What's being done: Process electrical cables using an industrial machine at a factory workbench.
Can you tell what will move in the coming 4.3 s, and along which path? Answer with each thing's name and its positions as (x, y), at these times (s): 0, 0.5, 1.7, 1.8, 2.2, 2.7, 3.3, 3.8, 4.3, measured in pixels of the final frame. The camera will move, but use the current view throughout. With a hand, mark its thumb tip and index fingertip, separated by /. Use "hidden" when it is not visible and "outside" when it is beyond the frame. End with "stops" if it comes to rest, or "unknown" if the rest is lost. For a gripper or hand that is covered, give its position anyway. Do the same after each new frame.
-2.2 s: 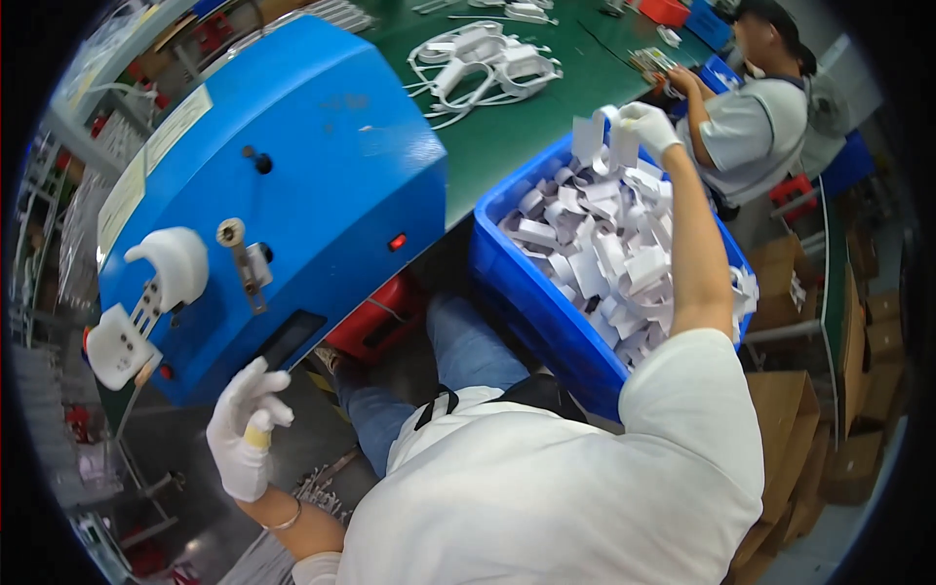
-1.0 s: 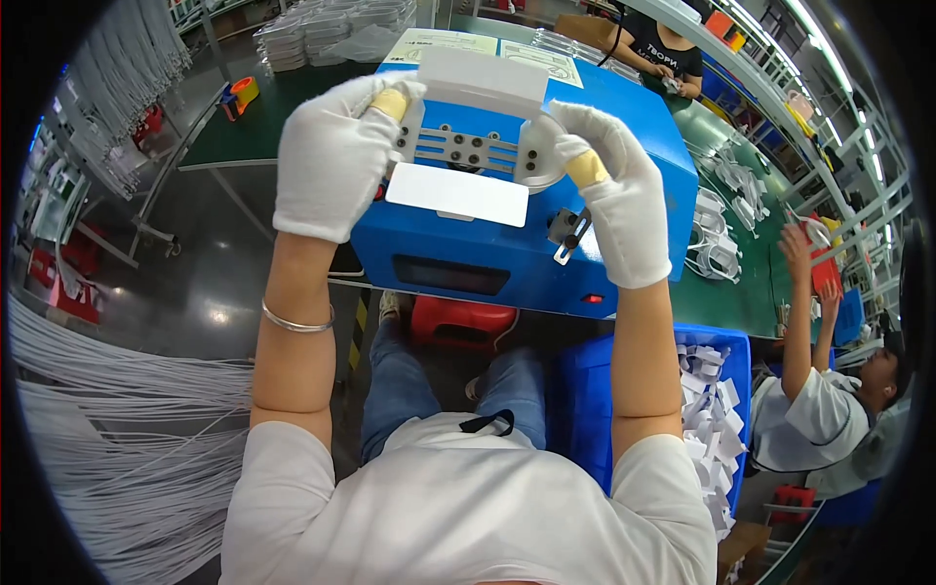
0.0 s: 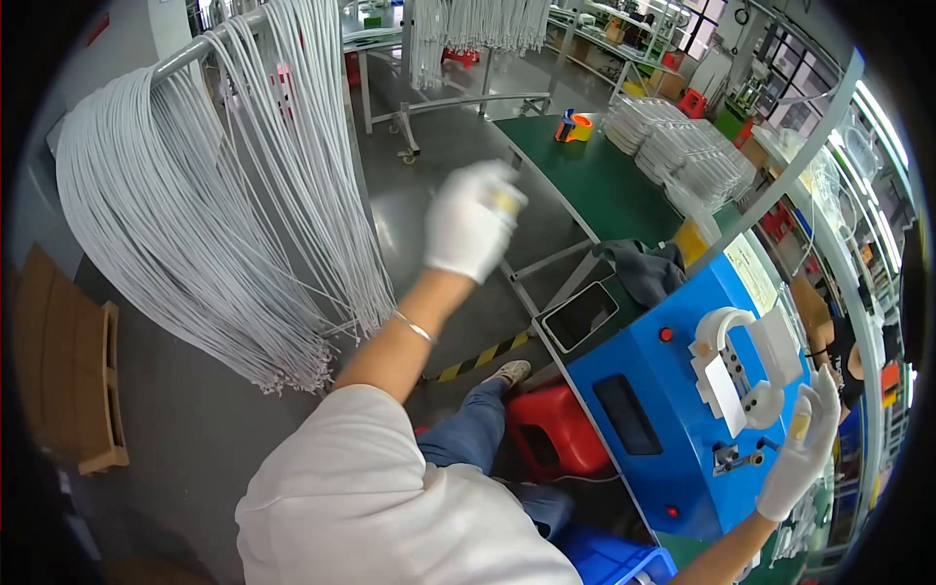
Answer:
white cable: hidden hidden (616, 477) (635, 479) (698, 435) (727, 452) (764, 451) (754, 455) (739, 447)
left hand: (520, 199)/(514, 186) (302, 116)/(303, 113) (591, 397)/(586, 414) (625, 434)/(624, 448) (679, 323)/(683, 331) (699, 320)/(698, 316) (652, 322)/(654, 265) (592, 456)/(591, 454) (546, 515)/(557, 515)
right hand: (807, 398)/(824, 375) (786, 424)/(809, 386) (700, 537)/(703, 518) (686, 527)/(687, 503) (708, 539)/(706, 543) (732, 535)/(731, 539) (783, 485)/(783, 485) (767, 542)/(764, 546) (751, 567)/(746, 567)

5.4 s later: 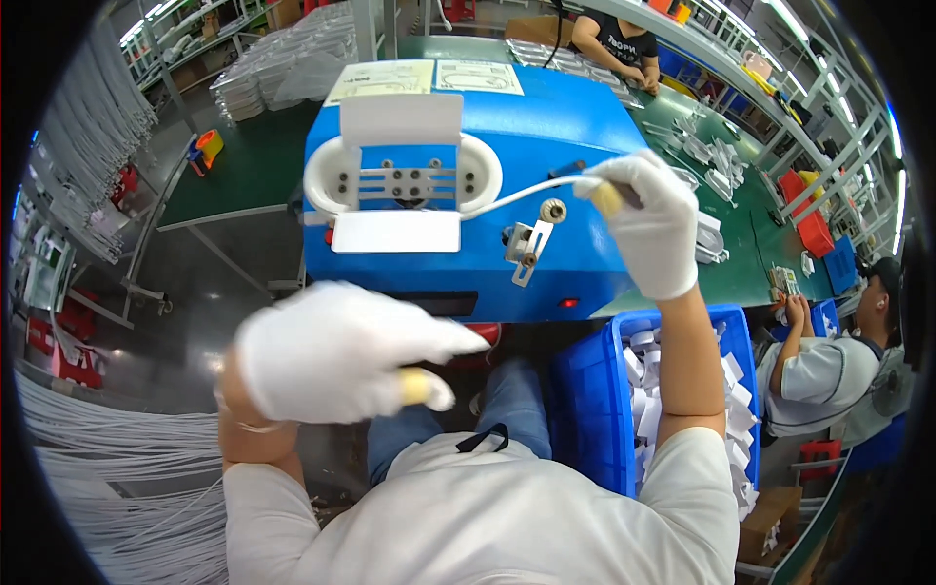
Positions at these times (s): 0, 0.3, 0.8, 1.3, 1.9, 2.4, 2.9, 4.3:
white cardboard cable holder: (401, 175) (401, 175) (394, 174) (404, 178) (399, 179) (397, 181) (379, 193) (646, 92)
white cable: (490, 205) (496, 140) (360, 152) (370, 161) (358, 170) (360, 174) (336, 191) (690, 173)
left hand: (433, 390)/(466, 346) (441, 73)/(481, 73) (316, 133)/(335, 126) (365, 143)/(368, 126) (380, 136)/(380, 108) (381, 134)/(384, 109) (303, 209)/(315, 173) (431, 411)/(376, 232)
right hand: (592, 182)/(598, 175) (508, 61)/(506, 46) (467, 148)/(438, 129) (446, 115)/(440, 108) (461, 127)/(429, 111) (439, 135)/(426, 103) (461, 103)/(446, 107) (644, 83)/(625, 88)

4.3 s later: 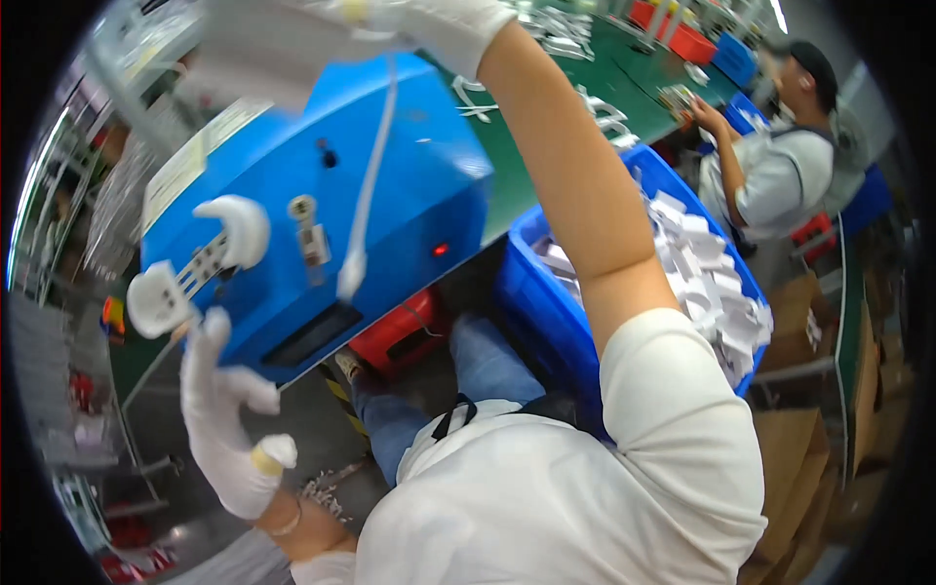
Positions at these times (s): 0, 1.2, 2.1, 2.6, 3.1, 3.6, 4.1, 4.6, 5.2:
white cardboard cable holder: (278, 44) (512, 128) (512, 128) (512, 128) (512, 128) (512, 128) (512, 128) (512, 128) hidden
white cable: (358, 73) (522, 136) (522, 136) (522, 136) (522, 136) (522, 136) (522, 136) (522, 136) hidden
white cardboard cable holder: hidden (602, 157) (169, 292) (184, 277) (193, 268) (177, 289) stops
white cable: hidden hidden hidden hidden hidden outside (160, 494) (305, 415) (318, 431)
left hand: (288, 464)/(192, 339) (351, 376)/(339, 334) (120, 307)/(114, 290) (152, 331)/(138, 315) (218, 346)/(225, 338) outside (293, 530)/(299, 518) (248, 488)/(215, 458) (243, 479)/(262, 490)
right hand: (328, 19)/(325, 36) (631, 140)/(625, 136) (210, 184)/(201, 150) (212, 204)/(209, 175) (211, 172)/(205, 150) (241, 182)/(215, 160) (167, 417)/(171, 380) (333, 373)/(326, 376) (386, 338)/(366, 319)

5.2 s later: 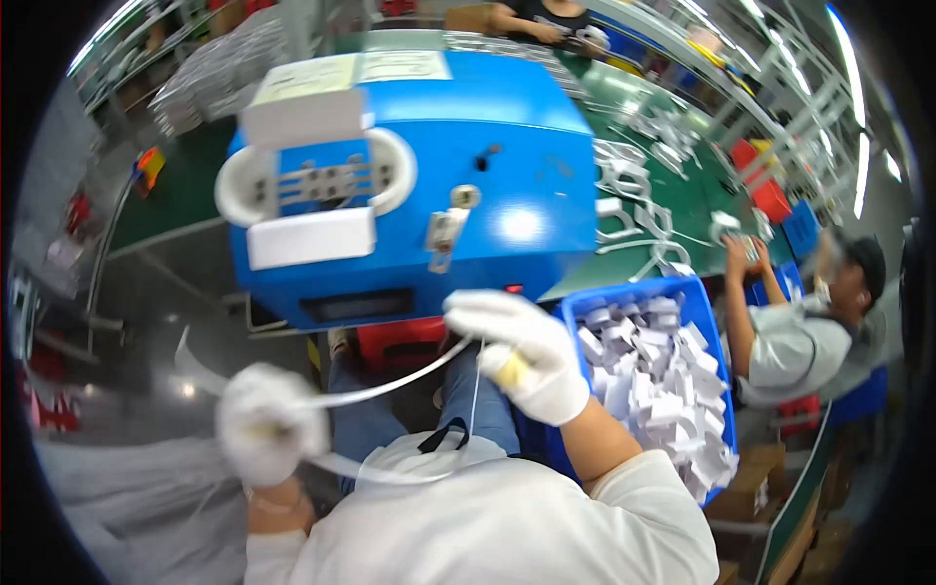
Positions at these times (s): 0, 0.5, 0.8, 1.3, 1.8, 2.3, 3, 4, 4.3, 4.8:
white cardboard cable holder: (310, 178) (310, 178) (310, 178) (310, 178) (310, 178) (310, 178) (310, 178) (310, 178) (310, 178) (343, 172)
white cable: (380, 389) (437, 243) (466, 230) (501, 194) (504, 180) (516, 179) (507, 182) (438, 116) (347, 141) (349, 146)
left hand: (260, 391)/(270, 411) (226, 241)/(240, 239) (253, 195)/(261, 190) (273, 198)/(265, 192) (218, 295)/(201, 248) (401, 412)/(422, 390) (451, 429)/(464, 414) (371, 63)/(425, 51) (282, 108)/(307, 97) (303, 125)/(306, 102)
right hand: (491, 342)/(479, 315) (604, 291)/(600, 296) (643, 285)/(640, 288) (673, 206)/(670, 207) (651, 170)/(646, 169) (687, 223)/(686, 223) (668, 218)/(660, 222) (449, 40)/(446, 25) (422, 54)/(396, 27) (418, 152)/(387, 103)

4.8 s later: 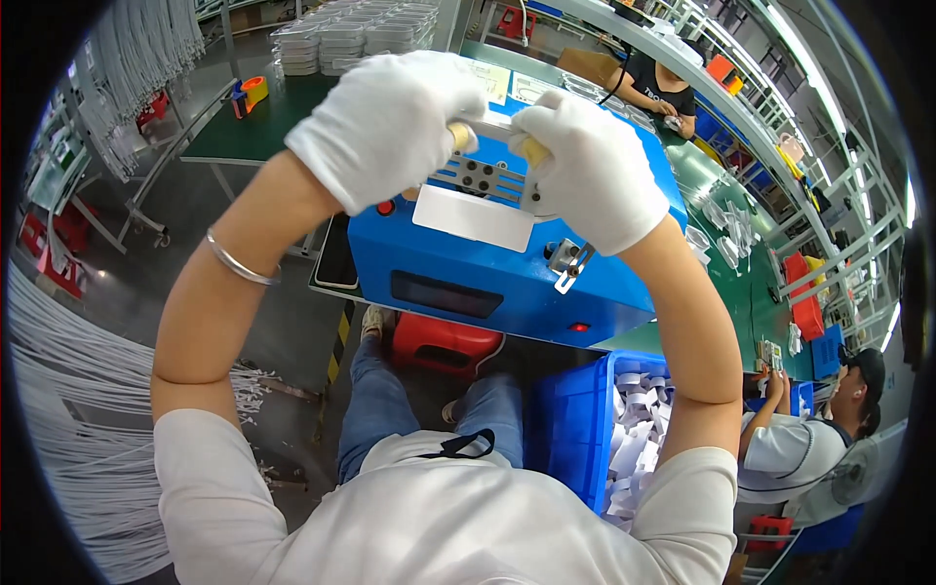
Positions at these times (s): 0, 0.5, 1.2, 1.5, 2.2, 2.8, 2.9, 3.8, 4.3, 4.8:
white cardboard cable holder: (480, 175) (483, 177) (487, 176) (498, 183) (479, 173) (710, 266) (705, 273) hidden hidden hidden
white cable: (486, 154) (487, 154) (489, 154) (495, 157) (476, 148) (694, 282) (690, 288) hidden hidden hidden
white cardboard cable holder: hidden hidden hidden hidden hidden hidden hidden hidden (681, 356) (537, 223)
left hand: (455, 120)/(462, 101) (453, 112)/(472, 70) (457, 114)/(472, 96) (415, 119)/(425, 91) (444, 234)/(467, 208) (387, 400)/(393, 367) (387, 402)/(392, 374) (474, 409)/(490, 378) (568, 429)/(580, 404) (443, 168)/(460, 120)
right hand: (539, 179)/(527, 128) (524, 136)/(508, 112) (514, 131)/(515, 116) (506, 121)/(506, 125) (509, 163)/(505, 130) (722, 275)/(715, 274) (720, 286)/(712, 286) (628, 422)/(631, 416) (702, 386)/(701, 368) (645, 288)/(652, 265)

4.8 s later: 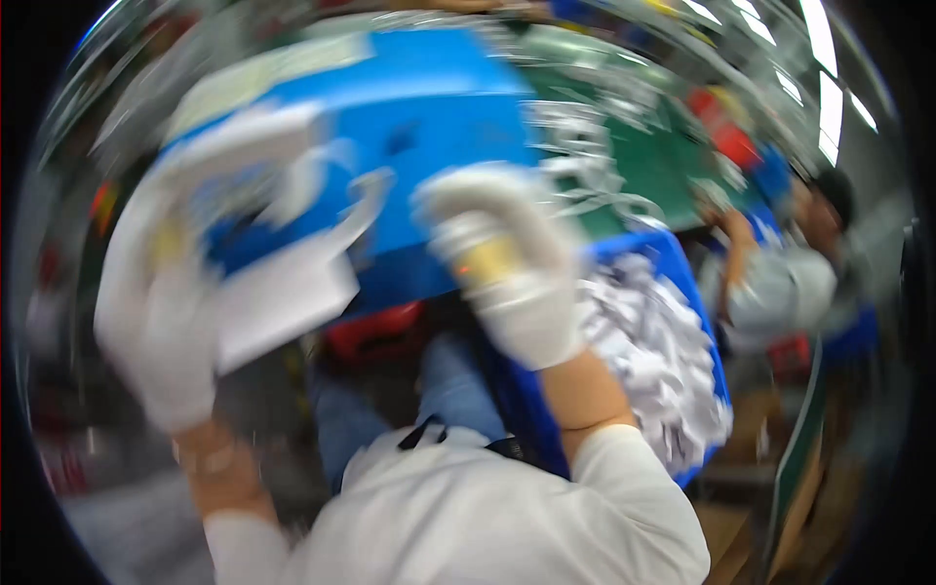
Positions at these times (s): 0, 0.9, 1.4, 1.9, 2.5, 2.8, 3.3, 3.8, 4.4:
white cardboard cable holder: (278, 234) (208, 208) (203, 217) (219, 209) stops
loose white cable: hidden hidden hidden (537, 132) (509, 140) (638, 126) (566, 285) (538, 347) (488, 336)
left hand: (176, 243)/(169, 184) (173, 266)/(178, 250) (222, 275)/(253, 253) (279, 468)/(275, 457) (293, 455)/(290, 446) (381, 411)/(380, 397) (596, 274)/(585, 277) (472, 407)/(469, 390) (279, 332)/(296, 314)
right hand: (448, 226)/(447, 192) (280, 143)/(285, 100) (248, 145)/(234, 130) (560, 117)/(566, 113) (493, 156)/(490, 158) (640, 130)/(630, 121) (534, 361)/(525, 327) (620, 312)/(628, 286) (761, 343)/(792, 324)

